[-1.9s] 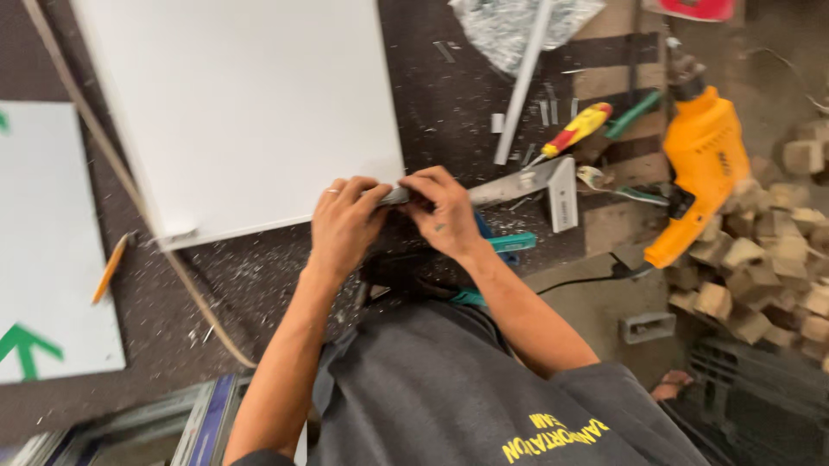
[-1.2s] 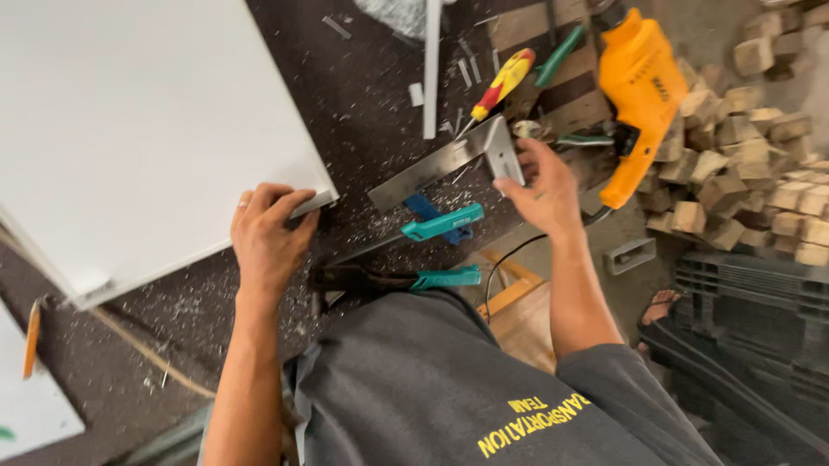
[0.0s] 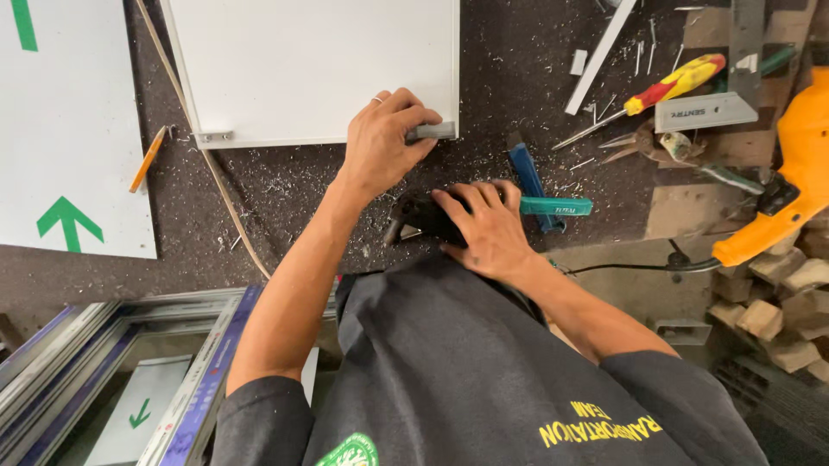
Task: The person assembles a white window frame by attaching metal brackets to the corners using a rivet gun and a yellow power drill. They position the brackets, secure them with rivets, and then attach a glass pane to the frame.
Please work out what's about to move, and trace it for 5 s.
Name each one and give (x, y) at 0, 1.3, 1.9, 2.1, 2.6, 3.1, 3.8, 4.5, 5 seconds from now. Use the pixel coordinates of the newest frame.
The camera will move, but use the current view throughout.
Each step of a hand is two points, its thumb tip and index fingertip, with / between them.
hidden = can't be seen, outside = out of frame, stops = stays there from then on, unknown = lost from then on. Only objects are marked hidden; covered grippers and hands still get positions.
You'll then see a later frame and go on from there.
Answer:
rivet gun with teal handles: (473, 217) (587, 165) stops
blue utility knife: (528, 179) (493, 154) (532, 188) (545, 199) stops
metal angle bracket with holes: (434, 131) (433, 131) (438, 128) (437, 127) (451, 124) stops
left hand: (431, 141)/(434, 123) (431, 137)/(432, 120) (432, 138)/(435, 114) (436, 141)/(438, 114) (433, 130)/(433, 123) (425, 127)/(427, 124) (428, 126)/(429, 125) (427, 120)/(428, 122) (431, 119)/(432, 120)
right hand: (448, 256)/(438, 194) (470, 146)/(472, 138) (455, 138)/(459, 104) (454, 135)/(458, 111) (455, 135)/(464, 106) (455, 140)/(469, 106) (463, 137)/(467, 117) stops

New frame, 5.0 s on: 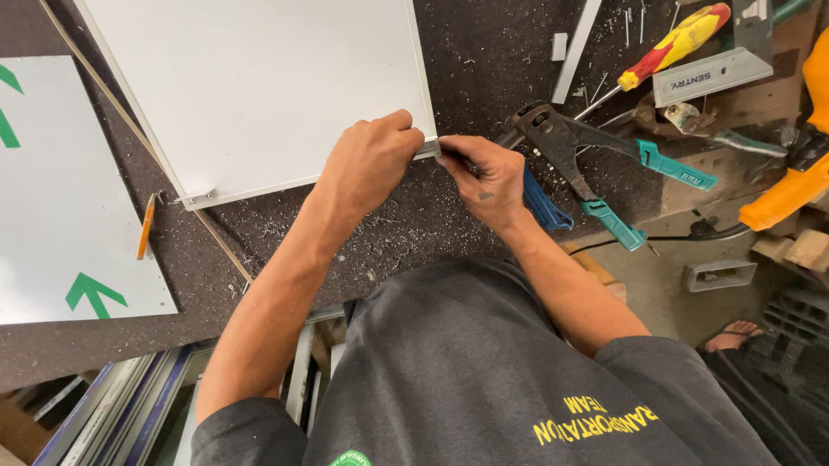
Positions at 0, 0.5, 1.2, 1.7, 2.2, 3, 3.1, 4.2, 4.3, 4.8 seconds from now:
yellow power drill: (806, 142) (806, 142) (806, 142) (806, 142) (806, 142) (806, 142) (806, 142) (806, 142) (806, 142) outside
right hand: (441, 154)/(441, 138) (437, 152)/(438, 137) (435, 154)/(436, 137) (436, 154)/(436, 138) (496, 191)/(499, 171) (489, 187)/(492, 170) (489, 187)/(492, 170) (554, 195)/(556, 176) (548, 196)/(550, 177) outside

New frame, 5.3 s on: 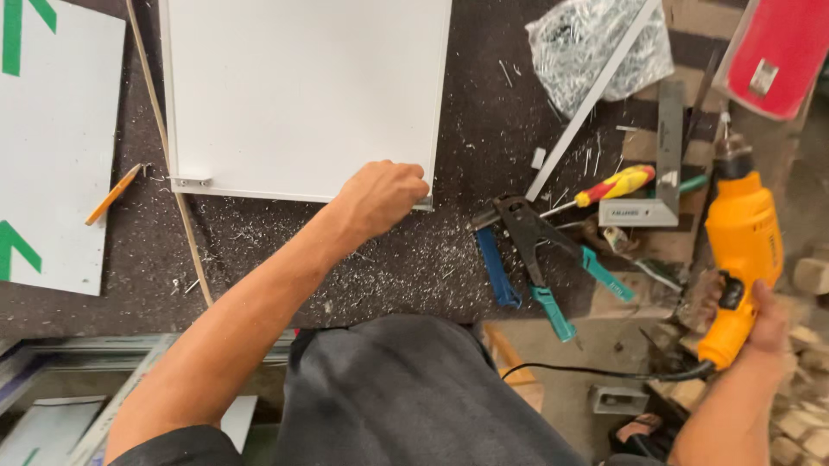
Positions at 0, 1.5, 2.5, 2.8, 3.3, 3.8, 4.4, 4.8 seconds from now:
yellow power drill: (744, 246) (605, 255) (594, 253) (585, 258) (573, 258) (560, 257) (541, 248) (540, 255)
right hand: (761, 279)/(731, 271) (661, 346)/(651, 240) (630, 335)/(608, 255) (613, 339)/(588, 260) (608, 345)/(599, 254) (614, 334)/(594, 241) (596, 306)/(573, 213) (589, 330)/(573, 221)

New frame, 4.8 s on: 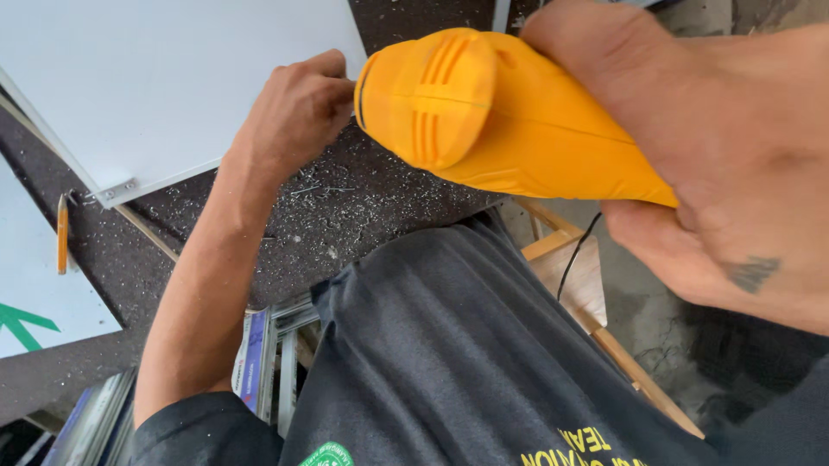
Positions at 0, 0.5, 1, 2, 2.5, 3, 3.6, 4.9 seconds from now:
yellow power drill: (492, 116) (506, 132) (488, 129) (427, 139) (409, 127) (388, 114) (395, 108) (417, 75)
left hand: (351, 104)/(351, 102) (352, 102)/(351, 96) (355, 97)/(360, 89) (331, 105)/(331, 86) (335, 106)/(333, 96) (329, 104)/(323, 80) (315, 94)/(314, 92) (305, 83)/(308, 87)
right hand: (609, 187)/(522, 33) (630, 213)/(558, 57) (623, 221)/(557, 63) (574, 203)/(488, 47) unknown

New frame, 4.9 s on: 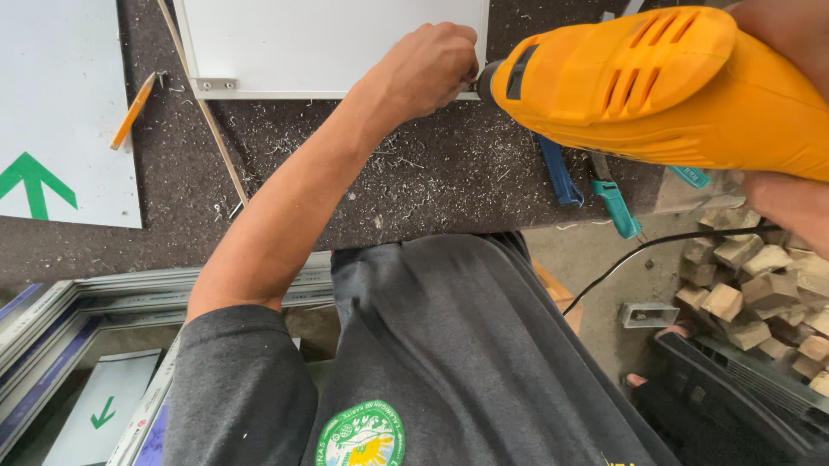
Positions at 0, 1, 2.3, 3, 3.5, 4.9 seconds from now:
yellow power drill: (648, 88) (647, 83) (676, 62) outside outside outside
metal angle bracket with holes: (469, 89) (469, 88) (472, 85) (487, 82) (440, 24) (396, 41)
plain aluminium angle piece: hidden hidden hidden hidden (483, 64) (430, 123)
left hand: (460, 76)/(461, 80) (454, 71)/(458, 77) (461, 70)/(459, 78) (469, 66)/(469, 74) (436, 23)/(433, 5) (424, 131)/(422, 102)
right hand: (727, 155)/(688, 38) (730, 138)/(687, 38) (753, 122)/outside outside (811, 234)/(794, 209) (489, 140)/(497, 116)

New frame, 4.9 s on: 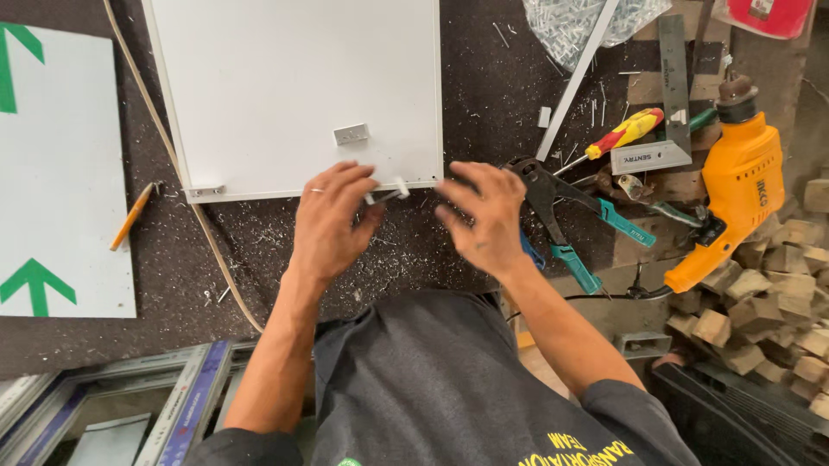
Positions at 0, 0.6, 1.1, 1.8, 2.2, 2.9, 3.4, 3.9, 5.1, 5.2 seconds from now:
rivet gun with teal handles: (567, 211) (567, 211) (567, 211) (567, 211) (567, 211) (567, 211) (567, 211) (567, 211) (567, 211) (556, 189)
metal angle bracket with holes: (350, 133) (350, 133) (350, 133) (350, 133) (350, 133) (357, 160) (403, 187) (434, 167) stops
plain aluminium angle piece: (386, 193) (420, 208) (420, 208) (421, 181) (429, 177) (385, 85) stops
small silver rivet: hidden hidden hidden hidden (520, 147) (487, 182) (479, 189) (449, 168) hidden hidden
left hand: (377, 207)/(372, 183) (376, 218)/(384, 202) (407, 213)/(410, 199) (409, 186)/(408, 169) (420, 188)/(418, 168) (354, 165)/(352, 155) (400, 192)/(401, 180) (418, 175)/(431, 157) (423, 171)/(428, 157) (424, 169)/(428, 157)
right hand: (437, 209)/(442, 188) (419, 167)/(427, 157) (541, 46)/(539, 31) outside (520, 152)/(529, 143) (491, 187)/(492, 178) (487, 193)/(485, 185) (457, 171)/(484, 149) (532, 215)/(569, 155) (540, 210)/(566, 156)

